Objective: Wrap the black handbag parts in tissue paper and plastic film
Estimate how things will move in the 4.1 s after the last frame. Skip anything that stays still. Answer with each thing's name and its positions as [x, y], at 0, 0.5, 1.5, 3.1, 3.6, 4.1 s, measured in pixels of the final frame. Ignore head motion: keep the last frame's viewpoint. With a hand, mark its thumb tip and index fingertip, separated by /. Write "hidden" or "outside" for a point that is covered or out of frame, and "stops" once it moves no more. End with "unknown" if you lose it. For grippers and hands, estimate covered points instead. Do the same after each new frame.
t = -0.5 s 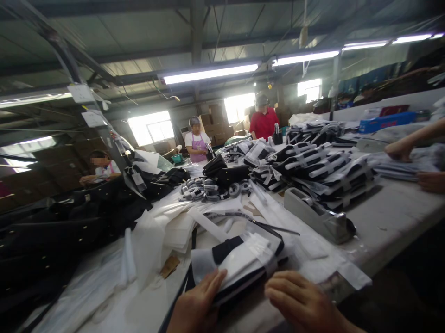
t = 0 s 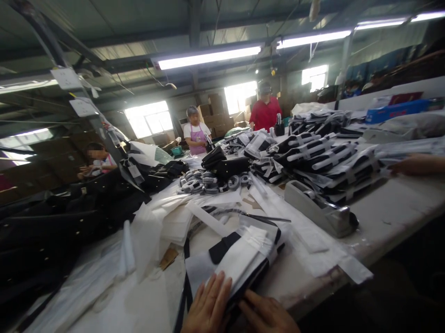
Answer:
black handbag parts bundled with white tissue paper: [233, 262] [232, 262] [227, 265] hidden hidden [212, 251]
clear plastic film strip: [258, 240] [256, 240] [250, 237] hidden hidden [230, 217]
clear plastic film strip: hidden hidden hidden [297, 232] [273, 250] [244, 264]
left hand: [222, 305]/[227, 283] [217, 304]/[221, 285] [213, 302]/[217, 283] unknown

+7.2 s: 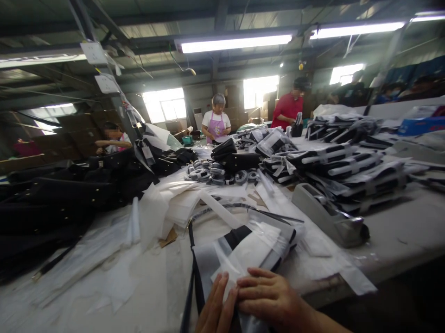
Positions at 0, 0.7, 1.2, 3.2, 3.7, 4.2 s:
left hand: [230, 311]/[236, 290] [224, 301]/[226, 278] [226, 292]/[229, 275] [222, 284]/[233, 272] [221, 283]/[232, 271] [220, 288]/[232, 274]
right hand: [252, 322]/[243, 315] [233, 287]/[229, 275] [232, 285]/[232, 276] unknown

